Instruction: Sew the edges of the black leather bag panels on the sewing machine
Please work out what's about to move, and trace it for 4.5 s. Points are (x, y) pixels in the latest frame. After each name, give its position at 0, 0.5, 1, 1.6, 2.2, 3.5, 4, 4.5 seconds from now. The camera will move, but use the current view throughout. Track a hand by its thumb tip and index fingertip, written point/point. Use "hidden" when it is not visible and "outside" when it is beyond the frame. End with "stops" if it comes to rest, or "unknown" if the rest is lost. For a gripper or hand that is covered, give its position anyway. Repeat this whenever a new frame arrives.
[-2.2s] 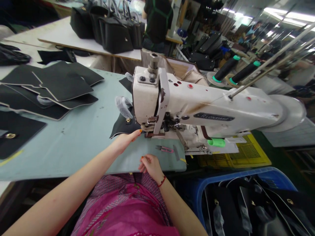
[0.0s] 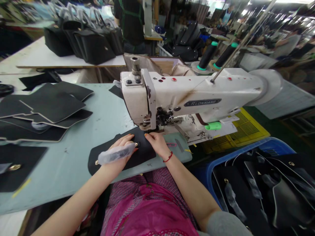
black leather bag panel with wrapped handle: (123, 151) (122, 152) (115, 150) (113, 147) (113, 144) (109, 141) (108, 141) (114, 156)
left hand: (135, 149)/(134, 145) (132, 148)/(134, 143) (131, 145)/(133, 136) (128, 141)/(132, 134) (129, 132)/(125, 134) (144, 132)/(140, 141) (143, 131)/(139, 138) (142, 130)/(144, 136)
right hand: (145, 135)/(151, 143) (148, 141)/(152, 149) (147, 136)/(151, 145) (148, 147)/(148, 154) (146, 138)/(146, 147) (147, 146)/(145, 154) (147, 154)/(145, 162) (147, 154)/(146, 162)

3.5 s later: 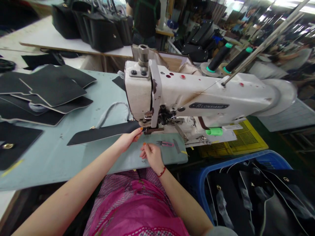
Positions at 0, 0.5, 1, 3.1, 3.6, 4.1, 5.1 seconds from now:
black leather bag panel with wrapped handle: (106, 132) (104, 133) (109, 148) (118, 162) (127, 164) (140, 162) (140, 158)
left hand: (143, 129)/(138, 137) (142, 127)/(137, 134) (141, 126)/(143, 133) (141, 130)/(143, 125) unknown
right hand: (144, 143)/(141, 150) (143, 150)/(140, 158) (143, 151)/(141, 158) (137, 133)/(136, 138) (139, 133)/(137, 139) (142, 134)/(145, 142) (282, 108)/(310, 97)

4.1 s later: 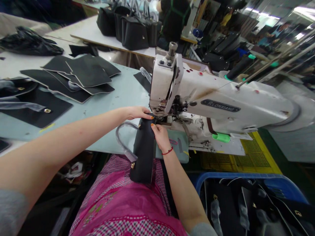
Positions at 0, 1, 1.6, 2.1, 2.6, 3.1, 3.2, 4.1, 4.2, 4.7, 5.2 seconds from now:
black leather bag panel with wrapped handle: (144, 149) (145, 147) (144, 148) (120, 156) (139, 109) (147, 104) (147, 104) (147, 104) (147, 104) hidden hidden
black leather bag panel with wrapped handle: hidden hidden hidden outside outside outside outside (129, 139) (128, 134) (142, 114) (143, 113)
left hand: (154, 120)/(152, 120) (148, 118)/(150, 122) (146, 118)/(148, 122) (123, 126)/(123, 124) (25, 129)/(2, 125) outside outside (126, 144)/(130, 146) (126, 139)/(128, 140) (143, 120)/(143, 121) (149, 113)/(147, 113)
right hand: (151, 124)/(152, 133) (298, 121)/outside unknown

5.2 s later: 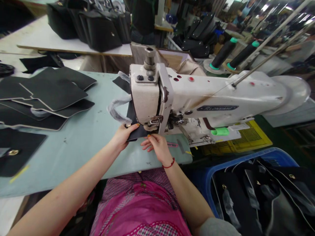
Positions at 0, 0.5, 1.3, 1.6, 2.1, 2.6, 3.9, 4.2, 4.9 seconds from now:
black leather bag panel with wrapped handle: hidden hidden hidden hidden hidden hidden hidden (95, 91) (130, 46)
black leather bag panel with wrapped handle: (134, 122) (137, 126) (134, 126) (133, 125) (130, 117) (124, 129) (132, 135) stops
pink thread snips: (172, 144) (172, 144) (172, 144) (172, 144) (172, 144) (172, 144) (172, 151) (161, 147) (169, 153)
left hand: (140, 125)/(138, 124) (139, 131)/(139, 132) (139, 130)/(138, 128) (139, 128)/(137, 128) (138, 130)/(136, 130) (140, 137)/(140, 135) unknown
right hand: (148, 134)/(145, 140) (148, 134)/(146, 141) (146, 132)/(141, 139) (145, 130)/(138, 137) (144, 130)/(139, 139) (147, 131)/(146, 141) (174, 152)/(171, 150) (162, 150)/(160, 146) (168, 153)/(166, 154)

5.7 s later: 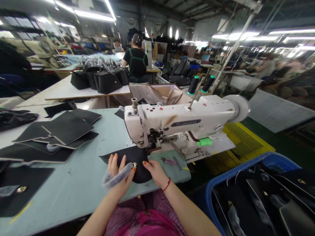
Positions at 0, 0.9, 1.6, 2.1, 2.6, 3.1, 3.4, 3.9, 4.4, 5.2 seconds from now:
black leather bag panel with wrapped handle: (129, 163) (121, 168) (120, 162) (119, 160) (121, 163) (119, 162) (119, 163) (120, 163) (119, 162) (117, 161)
left hand: (132, 167)/(127, 155) (131, 169)/(133, 165) (131, 160)/(133, 157) (131, 160)/(132, 155) (130, 158)/(131, 150) (129, 157)/(129, 151) (130, 156)/(129, 151) (130, 156)/(128, 152) (130, 158)/(131, 151) (126, 156)/(131, 152)
right hand: (143, 162)/(144, 168) (144, 160)/(149, 168) (144, 154)/(148, 163) (144, 163)/(146, 171) (145, 163)/(145, 170) (146, 161)/(146, 170) (145, 161)/(146, 171) (145, 162)/(145, 172) stops

